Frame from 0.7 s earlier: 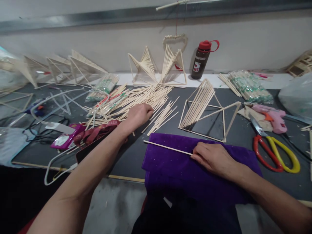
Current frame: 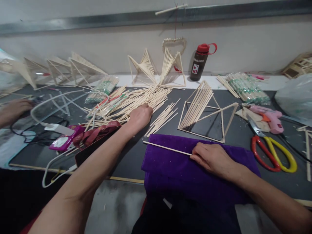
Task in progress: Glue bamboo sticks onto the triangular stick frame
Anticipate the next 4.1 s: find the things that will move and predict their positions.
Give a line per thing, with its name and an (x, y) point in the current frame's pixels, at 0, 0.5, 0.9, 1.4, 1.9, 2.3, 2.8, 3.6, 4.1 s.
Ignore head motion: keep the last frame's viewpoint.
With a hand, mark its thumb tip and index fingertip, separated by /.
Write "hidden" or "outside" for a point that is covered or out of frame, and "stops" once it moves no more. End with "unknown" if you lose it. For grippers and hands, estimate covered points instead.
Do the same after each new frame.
bamboo stick: hidden hidden hidden hidden hidden (151, 97) (142, 87) (195, 123) (197, 131)
bamboo stick: (169, 149) (169, 149) (169, 148) (169, 149) (169, 149) (169, 150) (171, 146) (164, 150) (173, 159)
left hand: (152, 113)/(151, 116) (151, 112)/(156, 113) (153, 107)/(155, 107) (156, 108)/(156, 110) (149, 108)/(150, 106) (155, 109)/(153, 109) (152, 104)/(150, 104) (204, 148)/(203, 145) (170, 151)/(170, 149)
right hand: (192, 157)/(194, 157) (192, 157)/(195, 157) (192, 157)/(195, 157) (192, 157)/(195, 157) (192, 157)/(194, 157) (192, 157)/(195, 158) (193, 154)/(195, 155) (202, 150)/(202, 154) (208, 153)/(204, 155)

